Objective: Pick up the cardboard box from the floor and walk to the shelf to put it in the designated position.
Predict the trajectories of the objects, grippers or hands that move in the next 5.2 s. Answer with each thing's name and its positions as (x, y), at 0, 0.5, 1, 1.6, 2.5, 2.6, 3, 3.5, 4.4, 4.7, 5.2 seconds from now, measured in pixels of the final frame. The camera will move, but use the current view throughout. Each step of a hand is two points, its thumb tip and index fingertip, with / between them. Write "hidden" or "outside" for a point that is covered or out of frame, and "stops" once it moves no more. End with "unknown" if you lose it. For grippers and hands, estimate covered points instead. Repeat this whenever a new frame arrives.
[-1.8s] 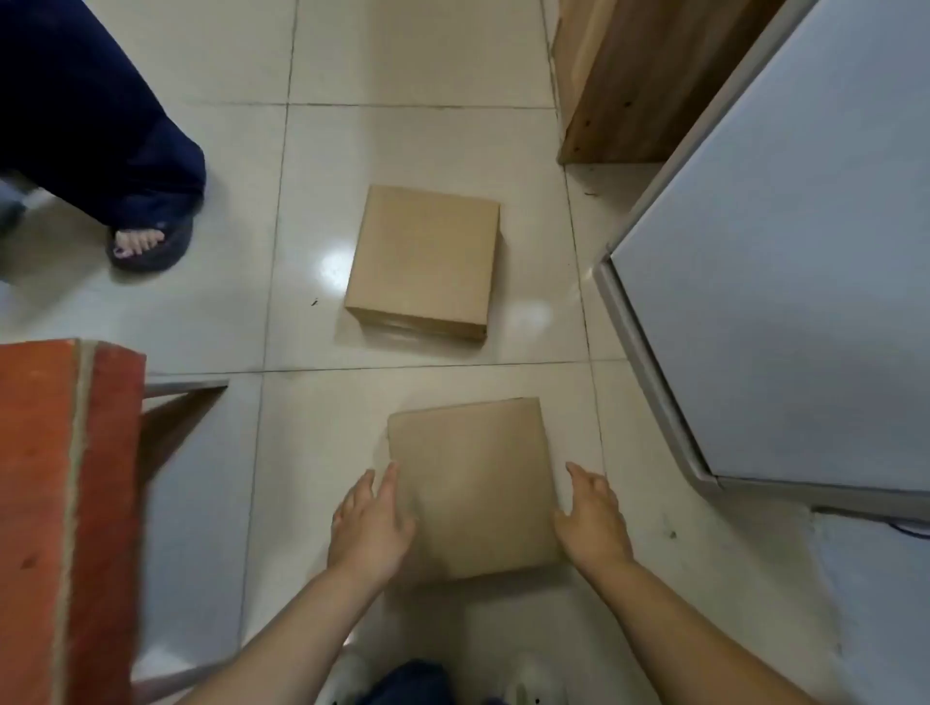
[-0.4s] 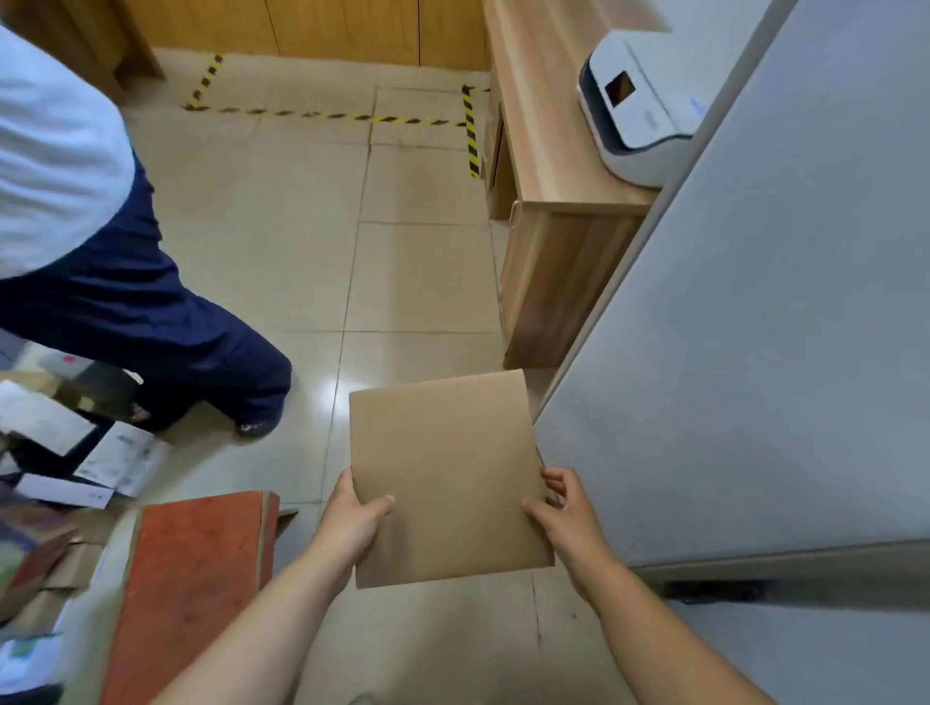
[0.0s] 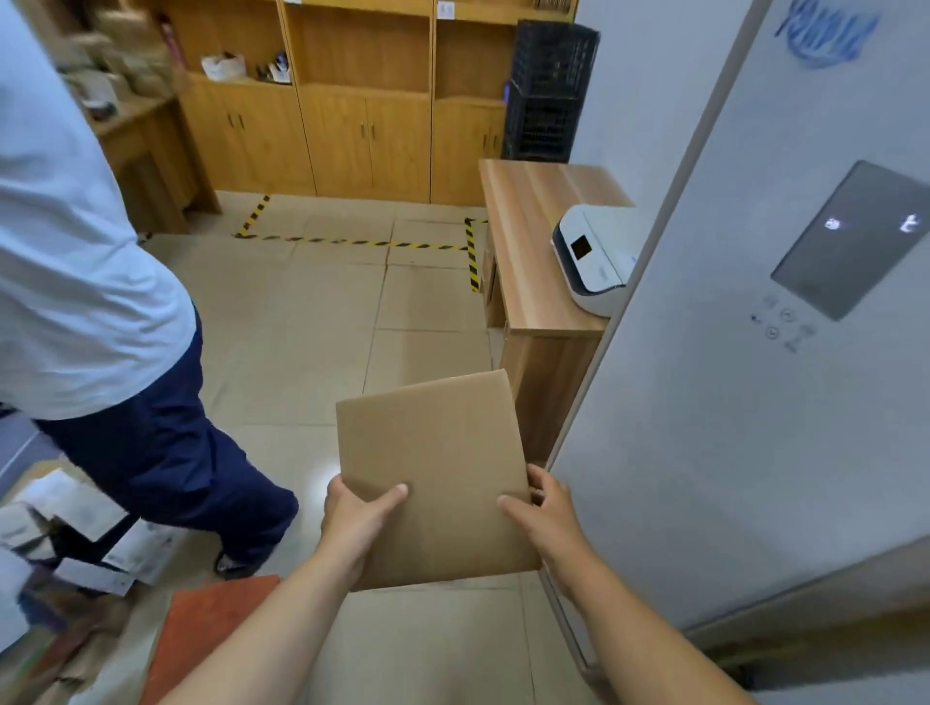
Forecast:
brown cardboard box labeled 菏泽: (436, 480) (426, 406) (432, 340) (416, 354) (443, 314) (448, 313) (481, 285) (442, 252) (326, 145) (321, 126) (347, 71)
left hand: (408, 484)/(363, 478) (413, 415)/(351, 387) (461, 425)/(435, 347) (446, 431)/(346, 352) (337, 390)/(317, 311) (335, 383)/(314, 310) (401, 384)/(351, 297) (390, 348)/(330, 266) (292, 200)/(260, 154) (295, 174)/(262, 135) (330, 111)/(301, 83)
right hand: (500, 499)/(520, 464) (486, 436)/(531, 372) (436, 415)/(518, 330) (432, 452)/(422, 362) (524, 399)/(576, 339) (529, 396)/(579, 328) (544, 386)/(604, 303) (498, 335)/(542, 260) (364, 198)/(393, 156) (360, 169)/(380, 132) (378, 101)/(391, 71)

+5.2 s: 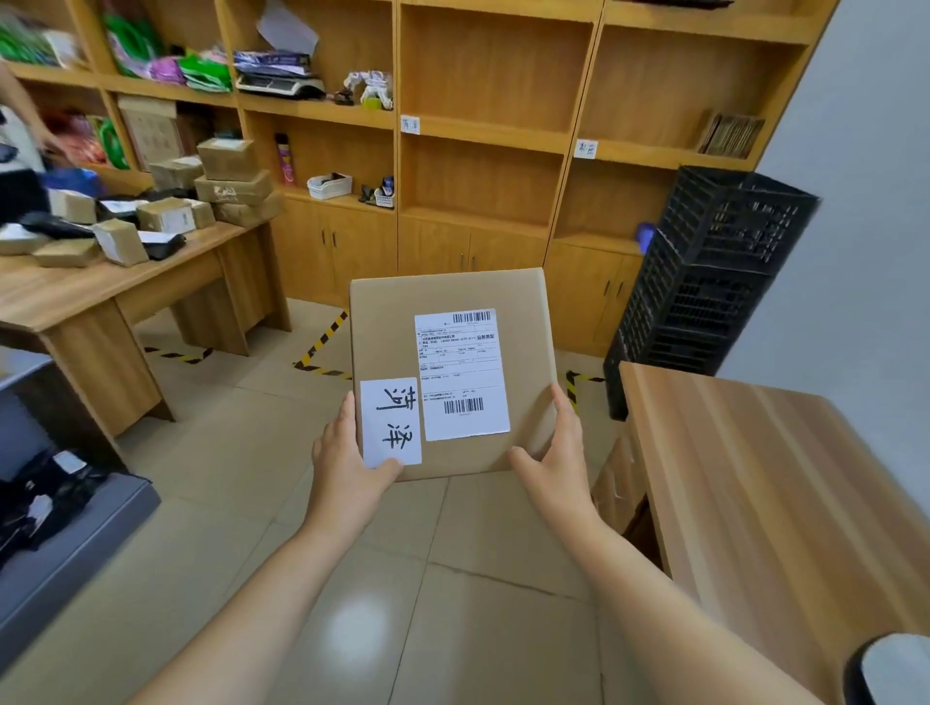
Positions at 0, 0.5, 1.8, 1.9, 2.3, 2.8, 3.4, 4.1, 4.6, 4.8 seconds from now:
brown cardboard box labeled 菏泽: (453, 374) (417, 254) (437, 158) (435, 155) (415, 137) (408, 133) (416, 125) (417, 95) stops
left hand: (397, 456)/(347, 388) (379, 307)/(347, 262) (412, 183)/(398, 153) (408, 180)/(397, 151) (389, 160)/(382, 130) (385, 154)/(379, 128) (394, 141)/(391, 120) (395, 115)/(396, 98) (400, 100)/(401, 90) (400, 105)/(402, 92)
right hand: (513, 449)/(552, 379) (453, 300)/(478, 256) (452, 186)/(469, 163) (448, 182)/(466, 160) (425, 164)/(443, 143) (417, 156)/(433, 138) (424, 149)/(436, 133) (426, 114)/(435, 103) (434, 109)/(436, 96) (435, 110)/(439, 96)

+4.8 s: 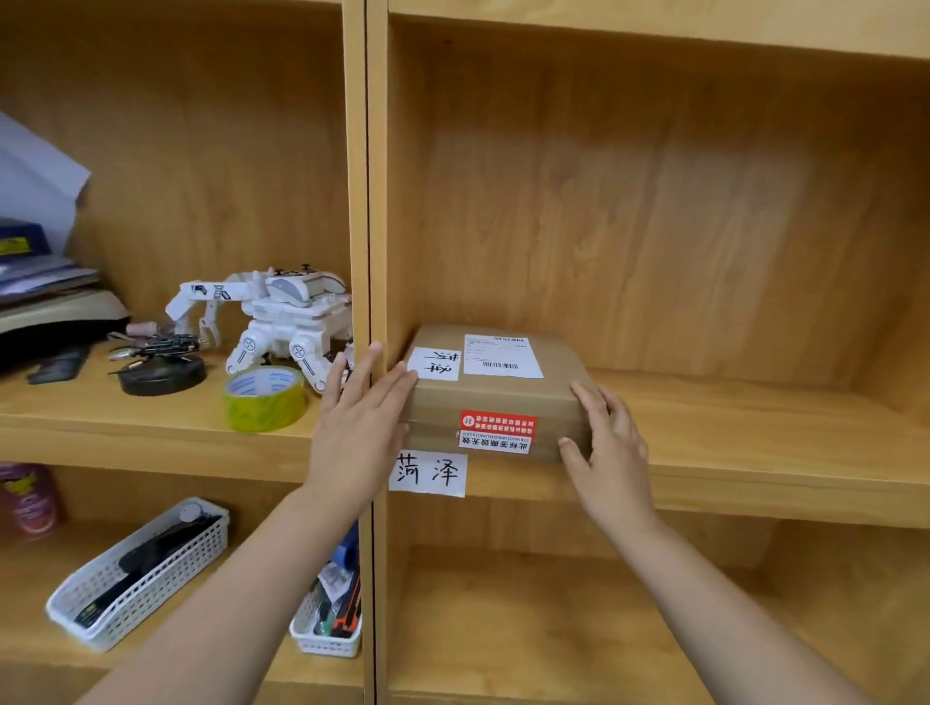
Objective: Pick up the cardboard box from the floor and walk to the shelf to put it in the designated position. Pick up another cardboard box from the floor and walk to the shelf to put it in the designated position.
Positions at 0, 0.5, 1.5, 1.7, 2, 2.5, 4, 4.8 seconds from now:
left hand: (400, 430)/(407, 376) (406, 402)/(404, 357) (677, 604)/(717, 564) outside unknown
right hand: (564, 439)/(575, 384) (556, 417)/(564, 367) (771, 678)/(830, 608) outside unknown

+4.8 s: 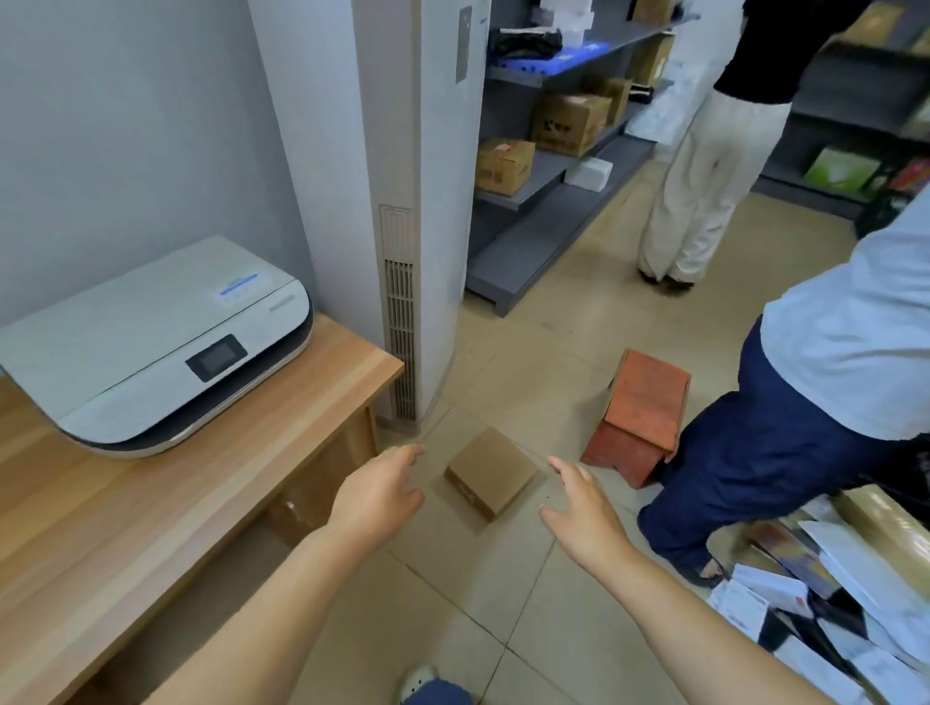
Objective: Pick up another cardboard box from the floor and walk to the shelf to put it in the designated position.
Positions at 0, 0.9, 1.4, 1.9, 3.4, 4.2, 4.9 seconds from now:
brown cardboard box labeled 枣庄: (491, 471) (491, 471) (491, 471) (491, 471) (511, 352) (471, 251) (456, 241)
left hand: (417, 486)/(423, 439) (500, 377)/(496, 360) (497, 421)/(491, 410) (482, 477)/(468, 467) (479, 356)/(468, 337) (395, 233)/(420, 245) (400, 225)/(396, 224)
right hand: (543, 503)/(547, 453) (579, 371)/(577, 351) (556, 396)/(553, 380) (524, 446)/(522, 432) (551, 336)/(545, 336) (547, 223)/(528, 239) (531, 224)/(514, 226)

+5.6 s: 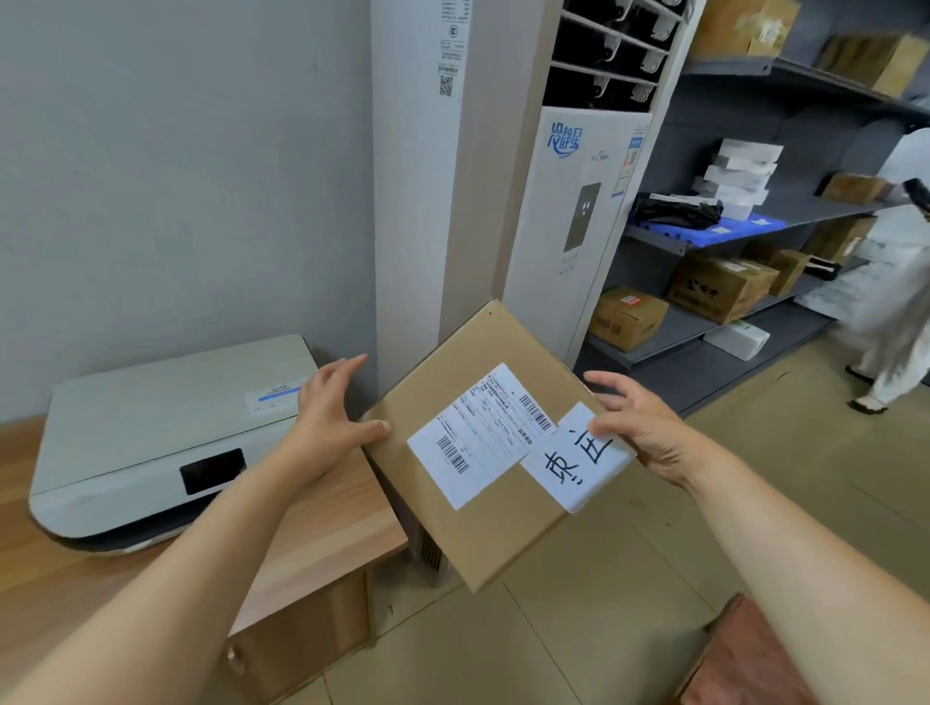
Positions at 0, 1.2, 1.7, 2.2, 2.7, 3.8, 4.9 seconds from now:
brown cardboard box labeled 枣庄: (491, 443) (329, 372) (83, 474) outside hidden hidden hidden
left hand: (387, 422)/(363, 352) (264, 449)/(211, 414) outside unknown
right hand: (586, 437)/(577, 382) (426, 355)/(429, 278) (247, 501)/(206, 370) outside unknown

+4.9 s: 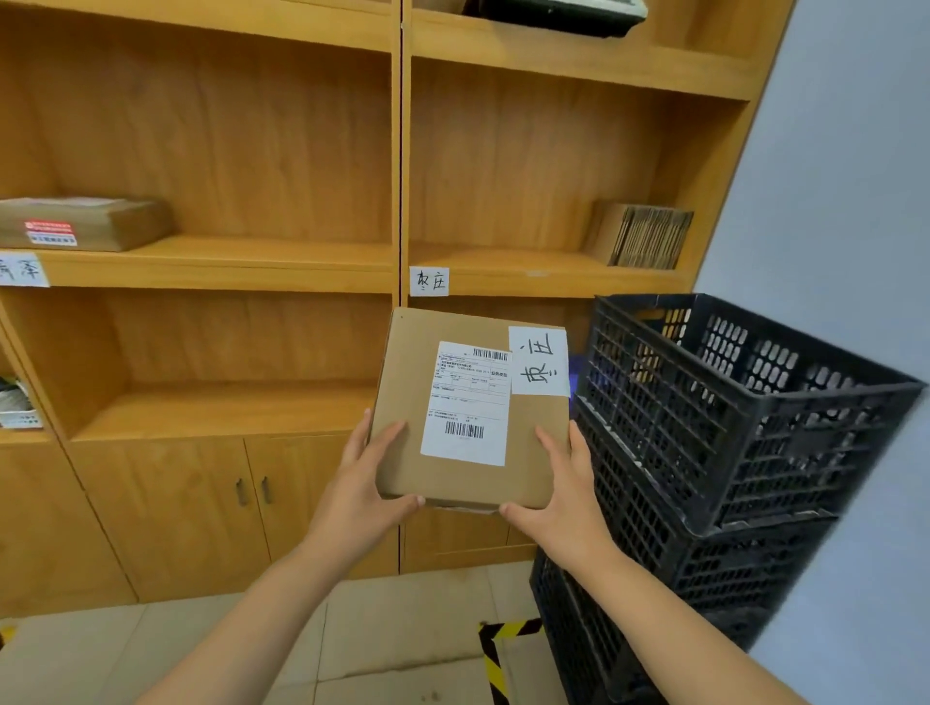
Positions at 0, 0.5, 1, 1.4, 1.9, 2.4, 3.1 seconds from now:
brown cardboard box labeled 枣庄: (471, 410) (495, 319) (464, 262) (457, 246) (462, 232) stops
left hand: (424, 496)/(403, 418) (466, 377)/(448, 325) (440, 308)/(425, 268) (436, 285)/(424, 251) (443, 244)/(438, 237) (424, 250)/(437, 229) (422, 266)/(429, 235)
right hand: (498, 503)/(537, 420) (517, 381)/(541, 329) (481, 312)/(505, 268) (475, 290)/(494, 253) (484, 250)/(494, 227) (481, 240)/(485, 228) (482, 252)/(491, 223)

